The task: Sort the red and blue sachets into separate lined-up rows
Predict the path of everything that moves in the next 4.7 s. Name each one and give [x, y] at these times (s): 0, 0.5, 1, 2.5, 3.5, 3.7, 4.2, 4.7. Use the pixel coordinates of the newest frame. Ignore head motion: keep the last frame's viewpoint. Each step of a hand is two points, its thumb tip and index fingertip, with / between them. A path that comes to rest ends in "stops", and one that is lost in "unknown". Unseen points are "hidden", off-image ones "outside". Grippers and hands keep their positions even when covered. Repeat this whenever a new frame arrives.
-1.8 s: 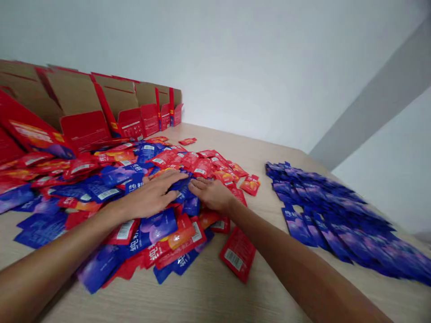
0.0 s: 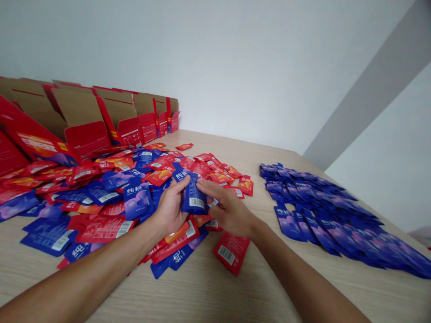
bunch of blue sachets: [193, 194] [198, 193] [204, 195] [281, 217] hidden hidden hidden hidden
blue sachet: hidden [218, 198] [305, 199] hidden hidden hidden hidden hidden
left hand: [192, 178]/[193, 176] [201, 186]/[202, 176] [208, 190]/[209, 179] [293, 212]/[276, 190] [249, 173]/[231, 153] [219, 169]/[210, 155] [193, 196]/[179, 179] [185, 193]/[183, 184]
right hand: [204, 207]/[191, 187] [216, 198]/[219, 208] [294, 191]/[307, 200] [323, 204]/[324, 208] [382, 238]/[397, 252] [371, 227]/[371, 229] [206, 204]/[211, 192] unknown

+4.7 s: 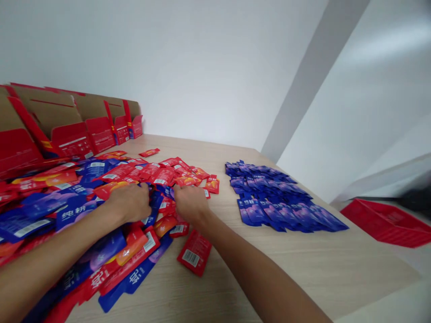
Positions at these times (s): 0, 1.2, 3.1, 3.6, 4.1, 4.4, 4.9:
small stack of blue sachets: [155, 203] hidden [244, 177] [245, 178] [246, 177] hidden hidden
blue sachet with barcode: hidden hidden [275, 183] [273, 184] [267, 181] [275, 183] [275, 183]

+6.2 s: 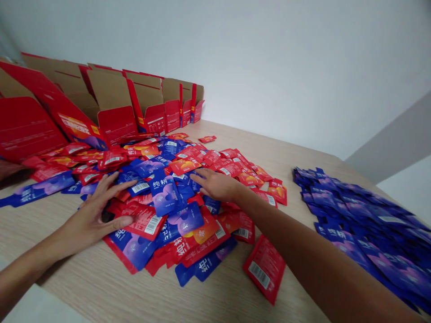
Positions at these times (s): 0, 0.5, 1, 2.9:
left hand: [130, 213]/[132, 184] [131, 206]/[131, 186] [130, 201]/[129, 187] [246, 211]/[241, 200]
right hand: [200, 189]/[189, 176] [197, 190]/[177, 172] [194, 182]/[182, 170] [255, 225]/[245, 199]

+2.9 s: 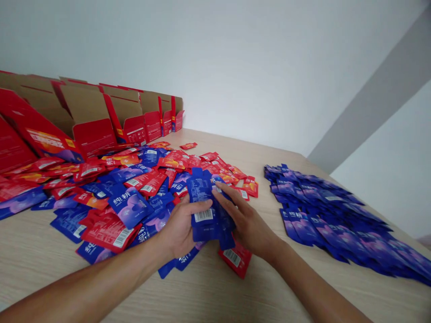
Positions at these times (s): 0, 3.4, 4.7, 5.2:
handful of blue sachets: [204, 208] hidden [266, 266] [272, 269]
blue sachet: hidden [345, 286] [345, 235] [313, 221]
right hand: [224, 214]/[211, 191] [392, 302]/[376, 294] [339, 239]/[343, 237] [312, 219]/[321, 219]

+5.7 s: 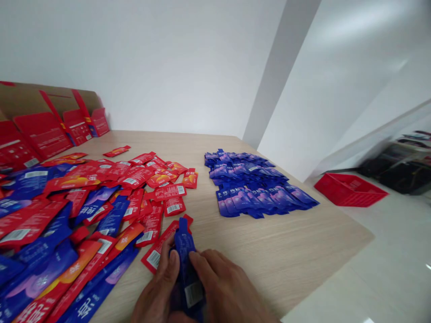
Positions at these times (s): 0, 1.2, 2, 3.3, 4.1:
handful of blue sachets: [187, 269] [184, 273] [247, 217] hidden hidden
left hand: [182, 272]/[179, 245] [194, 255]/[192, 241] [197, 282]/[198, 242] outside outside
right hand: [188, 305]/[182, 270] [261, 192]/[259, 194] [254, 215]/[258, 222] [158, 272]/[157, 273] outside/[79, 274]

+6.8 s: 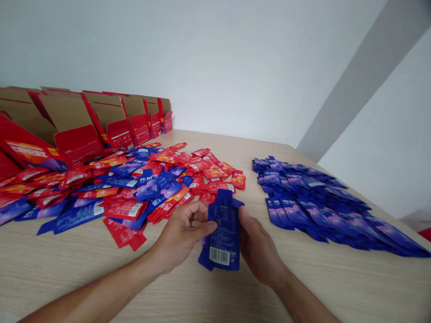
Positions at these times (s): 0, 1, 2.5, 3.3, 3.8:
blue spouted sachet: [210, 244] [339, 300] [416, 289] outside outside
blue spouted sachet: [226, 231] [401, 306] outside outside outside
left hand: [223, 221]/[203, 227] [328, 285]/[312, 263] outside outside outside
right hand: [233, 208]/[214, 220] outside/[405, 306] outside outside outside

